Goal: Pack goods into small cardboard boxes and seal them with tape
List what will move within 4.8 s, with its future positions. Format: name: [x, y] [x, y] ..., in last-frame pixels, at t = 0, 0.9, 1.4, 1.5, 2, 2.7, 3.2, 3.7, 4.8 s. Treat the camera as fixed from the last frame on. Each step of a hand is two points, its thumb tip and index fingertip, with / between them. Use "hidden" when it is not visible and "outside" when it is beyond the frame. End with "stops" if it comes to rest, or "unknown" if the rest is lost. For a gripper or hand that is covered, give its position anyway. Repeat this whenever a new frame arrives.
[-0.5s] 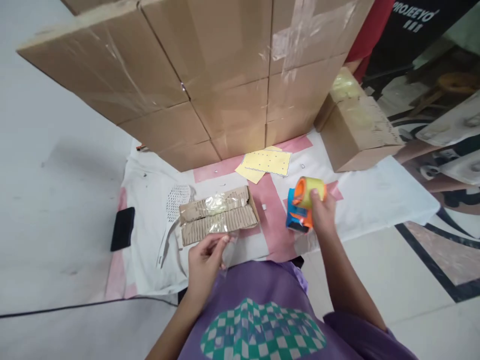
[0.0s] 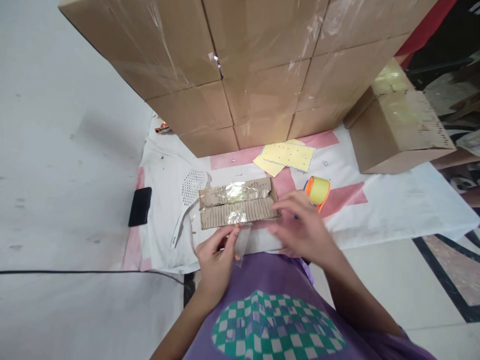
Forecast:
small cardboard box with corrugated flaps: [238, 203] [238, 203] [238, 203] [238, 203] [238, 203] [238, 203] [238, 201] [239, 202] [347, 234]
strip of clear tape: [241, 240] [229, 208] [232, 207] [232, 206] [232, 204] [233, 201] [234, 203] [236, 202] [334, 234]
left hand: [237, 233]/[239, 230] [219, 241]/[214, 224] [235, 225]/[240, 233] [235, 223]/[241, 233] [234, 220]/[240, 231] [235, 219]/[240, 235] [236, 220]/[240, 237] [229, 231]/[229, 246] [306, 230]/[338, 225]
right hand: [273, 222]/[275, 212] [231, 196]/[240, 200] [233, 192]/[239, 190] [231, 192]/[239, 190] [233, 190]/[242, 190] [232, 188]/[243, 187] [235, 188]/[243, 182] [265, 200]/[265, 177] [354, 279]/[448, 246]

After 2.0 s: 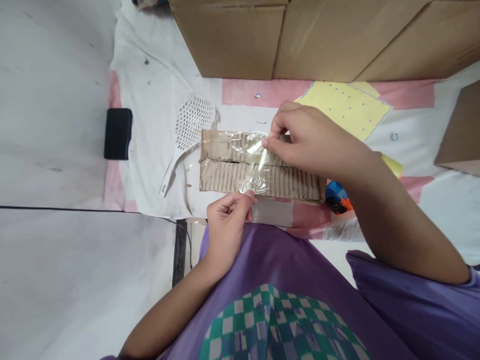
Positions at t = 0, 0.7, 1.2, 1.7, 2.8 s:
small cardboard box with corrugated flaps: [260, 165] [260, 165] [260, 163] [266, 167] [472, 282]
strip of clear tape: [257, 168] [259, 163] [257, 166] [262, 166] [458, 281]
left hand: [251, 192]/[255, 207] [251, 190]/[254, 212] [251, 191]/[250, 212] [240, 204]/[236, 222] [388, 251]/outside
right hand: [260, 144]/[278, 149] [259, 141]/[279, 143] [263, 141]/[277, 134] [316, 176]/[323, 135] [411, 317]/outside

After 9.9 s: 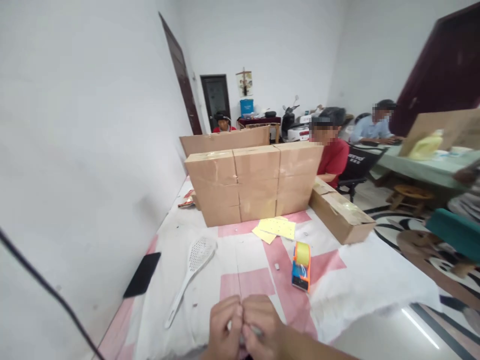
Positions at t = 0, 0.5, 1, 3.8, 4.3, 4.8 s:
small cardboard box with shiny taped flaps: hidden [194, 194] [197, 185] [254, 255] [254, 260] [256, 262]
colorful snack bag: [187, 201] [187, 201] [186, 193] hidden [234, 233] [250, 232]
left hand: [238, 304]/[238, 331] [175, 219]/[176, 217] [193, 195]/[191, 193] unknown
right hand: [243, 325]/[246, 339] [185, 230]/[185, 218] [194, 194]/[196, 192] [262, 263]/[258, 245] [264, 245]/[269, 217] [270, 240]/[270, 216]

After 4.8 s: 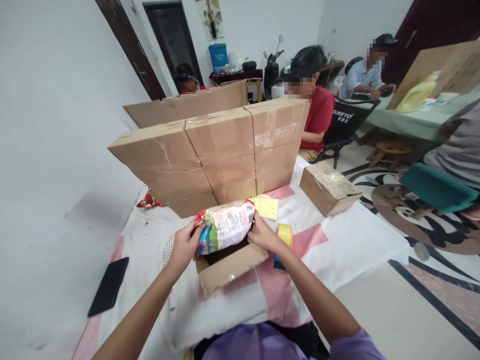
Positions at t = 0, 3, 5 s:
orange and blue tape dispenser: [283, 243] [307, 243] [313, 275]
small cardboard box with shiny taped flaps: [231, 262] [225, 246] hidden
left hand: [204, 226]/[205, 229] [225, 263]/[225, 238] unknown
right hand: [247, 232]/[246, 204] [285, 244]/[290, 230] [305, 253]/[293, 255]

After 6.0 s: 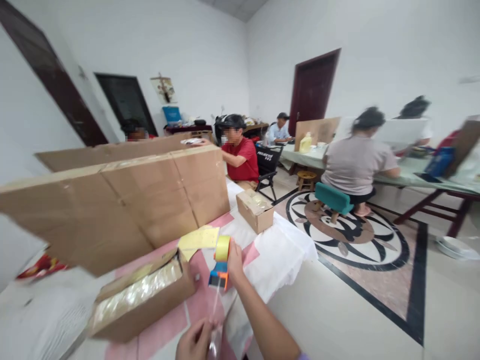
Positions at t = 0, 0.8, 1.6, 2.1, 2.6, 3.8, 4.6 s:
orange and blue tape dispenser: [221, 262] [194, 297] [228, 292] [217, 264] [216, 259] stops
strip of clear tape: [215, 310] outside outside [93, 354] [123, 335] [129, 286] [138, 289]
left hand: [216, 314]/[217, 326] outside unknown
right hand: [235, 234]/[225, 245] [197, 265]/[198, 274] [231, 262]/[225, 267] [213, 245]/[221, 248] [120, 322]/[124, 316] [125, 269]/[135, 271] [174, 282]/[176, 250]

